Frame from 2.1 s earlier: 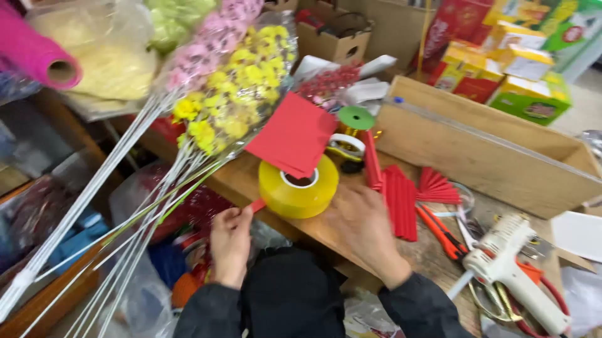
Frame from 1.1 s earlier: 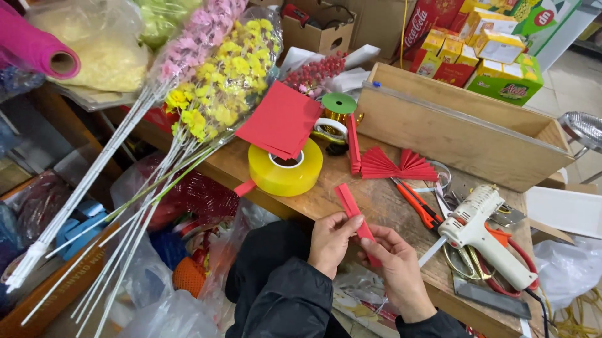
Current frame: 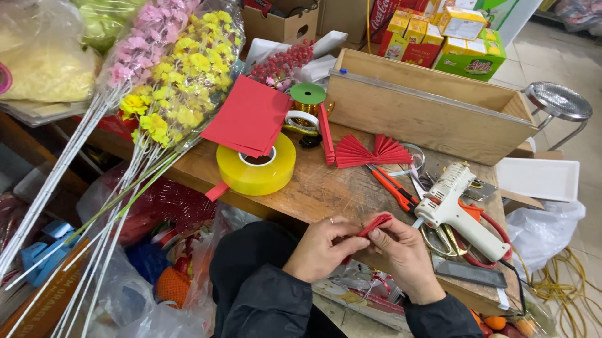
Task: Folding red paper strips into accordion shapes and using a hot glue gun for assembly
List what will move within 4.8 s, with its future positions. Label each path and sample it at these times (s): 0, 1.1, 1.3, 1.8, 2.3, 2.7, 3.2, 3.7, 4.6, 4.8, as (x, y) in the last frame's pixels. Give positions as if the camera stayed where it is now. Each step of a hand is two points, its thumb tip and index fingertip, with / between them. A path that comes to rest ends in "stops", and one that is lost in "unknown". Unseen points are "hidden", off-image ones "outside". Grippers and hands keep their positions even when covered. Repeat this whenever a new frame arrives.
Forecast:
red accordion-folded paper strip: (370, 230) (369, 242) (369, 242) (367, 244) (366, 247) (362, 247) (365, 254) (367, 260) (369, 271) (380, 255)
left hand: (367, 241)/(370, 239) (366, 242)/(368, 232) (367, 244)/(368, 228) (367, 246)/(367, 236) (368, 243)/(371, 241) (360, 242)/(364, 251) (364, 245)/(370, 250) (366, 251)/(369, 259) (376, 250)/(376, 255) (385, 260)/(382, 260)
right hand: (371, 233)/(366, 231) (381, 222)/(376, 210) (376, 228)/(376, 215) (368, 230)/(369, 222) (363, 230)/(367, 221) (360, 231)/(367, 226) (363, 229)/(371, 217) (370, 226)/(381, 211) (372, 225)/(391, 205) (392, 209)/(412, 193)

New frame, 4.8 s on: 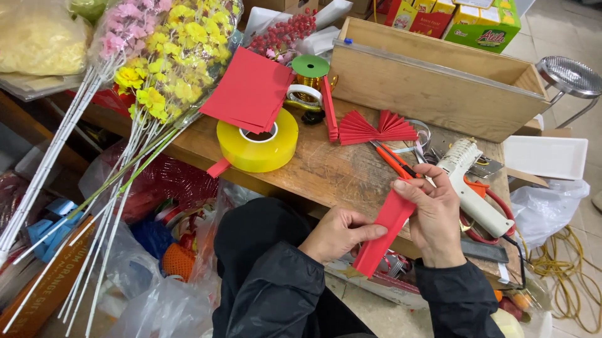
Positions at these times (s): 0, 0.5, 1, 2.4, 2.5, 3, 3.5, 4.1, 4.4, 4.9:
red accordion-folded paper strip: (384, 228) (404, 216) (402, 217) (366, 215) (367, 215) (367, 216) (364, 215) (364, 217) (365, 216) (371, 226)
left hand: (388, 233)/(384, 234) (388, 245)/(385, 241) (383, 248)/(380, 248) (373, 211)/(374, 212) (374, 211)/(374, 212) (371, 214)/(373, 212) (374, 222)/(370, 217) (375, 221)/(372, 218) (379, 223)/(374, 218) (386, 234)/(379, 229)
right hand: (397, 183)/(417, 168) (423, 174)/(446, 163) (419, 176)/(437, 166) (371, 195)/(362, 196) (370, 194)/(362, 197) (371, 195)/(365, 198) (366, 196)/(362, 200) (364, 196)/(361, 198) (366, 196)/(363, 201) (389, 176)/(381, 175)

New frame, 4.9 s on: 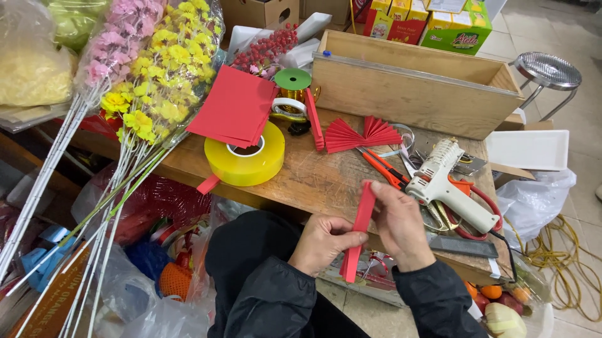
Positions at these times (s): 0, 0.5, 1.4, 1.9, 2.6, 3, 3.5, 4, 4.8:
red accordion-folded paper strip: (358, 231) (355, 229) (323, 242) (325, 235) (326, 214) (329, 204) (324, 212) (338, 225) (344, 230)
left hand: (373, 238)/(367, 233) (364, 234)/(358, 230) (324, 205)/(319, 209) (320, 197)/(317, 209) (333, 204)/(331, 201) (336, 209)/(335, 209) (329, 208)/(328, 216) (345, 224)/(345, 213) (345, 229)/(342, 220)
right hand: (372, 180)/(365, 180) (360, 206)/(359, 213) (325, 270)/(333, 281) (367, 255)/(342, 252) (334, 241)/(341, 220) (347, 232)/(340, 231) (340, 239)/(333, 239) (342, 238)/(338, 227) (343, 229)/(344, 219)

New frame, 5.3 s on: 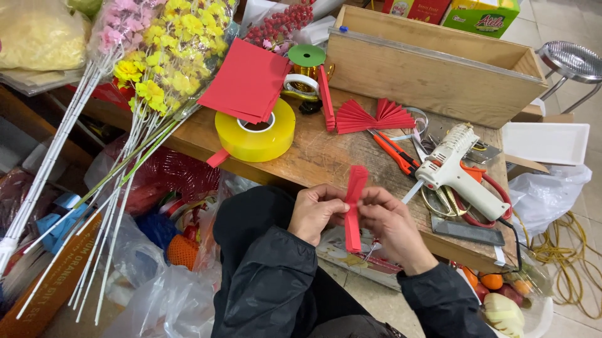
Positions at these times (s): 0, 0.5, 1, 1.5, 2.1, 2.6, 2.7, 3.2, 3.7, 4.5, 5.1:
red accordion-folded paper strip: (353, 207) (350, 211) (351, 204) (375, 176) (372, 169) (369, 171) (371, 170) (376, 177) (374, 182) (367, 190) (372, 189)
left hand: (351, 208)/(349, 197) (343, 207)/(346, 197) (346, 209)/(345, 198) (364, 194)/(359, 178) (360, 189)/(350, 170) (355, 188)/(352, 174) (357, 187)/(352, 172) (360, 190)/(356, 184) (360, 192)/(353, 190) (362, 194)/(355, 199) (365, 200)/(358, 195)
right hand: (359, 208)/(358, 195) (358, 228)/(372, 161) (349, 236)/(376, 159) (370, 189)/(390, 149) (373, 186)/(393, 153) (369, 180)/(397, 142) (368, 182)/(397, 142) (382, 183)/(391, 156) (385, 184)/(389, 169) (381, 192)/(383, 186) (387, 191)/(389, 183)

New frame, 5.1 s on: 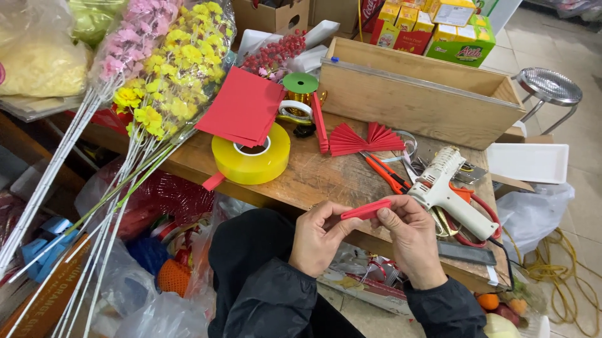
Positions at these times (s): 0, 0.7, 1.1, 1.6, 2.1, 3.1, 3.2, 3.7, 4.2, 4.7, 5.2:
red accordion-folded paper strip: (366, 209) (366, 211) (344, 190) (333, 182) (336, 183) (340, 187) (340, 186) (340, 187) (342, 190) (342, 190) (334, 188)
white hot glue gun: (439, 185) (439, 185) (441, 182) (499, 216) (433, 244) (424, 239) (424, 239) (426, 239) (434, 233) (441, 230) (435, 188)
left hand: (360, 221)/(352, 216) (352, 221)/(352, 211) (333, 207)/(331, 190) (329, 204)/(318, 186) (332, 206)/(322, 191) (337, 208)/(326, 191) (336, 208)/(327, 191) (338, 208)/(327, 192) (339, 210)/(329, 193) (339, 210)/(329, 192) (330, 203)/(320, 195)
right hand: (381, 211)/(382, 203) (396, 225)/(394, 180) (440, 211)/(462, 186) (466, 289)/(463, 261) (412, 327)/(409, 277) (418, 298)/(406, 275) (417, 300)/(405, 275) (417, 298)/(405, 273) (413, 273)/(412, 277) (419, 267)/(416, 264) (434, 218)/(455, 191)

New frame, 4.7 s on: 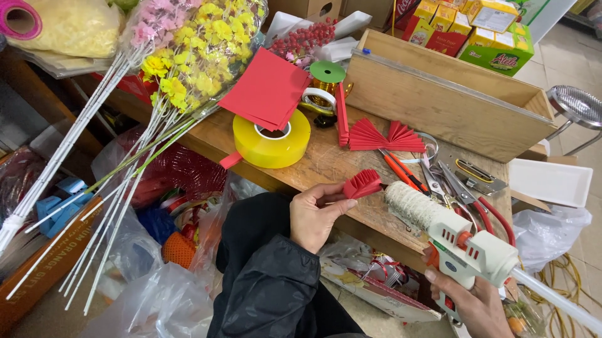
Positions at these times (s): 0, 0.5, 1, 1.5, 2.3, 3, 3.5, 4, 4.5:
red accordion-folded paper strip: (361, 184) (354, 182) (385, 202) (405, 210) (399, 206) (393, 209) (382, 214) (374, 219) (386, 217)
white hot glue gun: (456, 237) (453, 195) stops
left hand: (356, 204)/(348, 185) (348, 195)/(339, 187) (365, 213)/(372, 205) (374, 225)/(386, 218) (379, 224)/(381, 208) (373, 216)/(374, 207) (378, 219)/(375, 212) (379, 224)/(375, 220) (382, 225)/(375, 218)
right hand: (429, 270)/(426, 268) (448, 225)/(474, 201) (399, 232)/(387, 173) (410, 233)/(399, 184) (424, 221)/(416, 181) (400, 228)/(409, 197) (396, 215)/(398, 214) (385, 220)/(387, 219) (402, 217)/(405, 215)

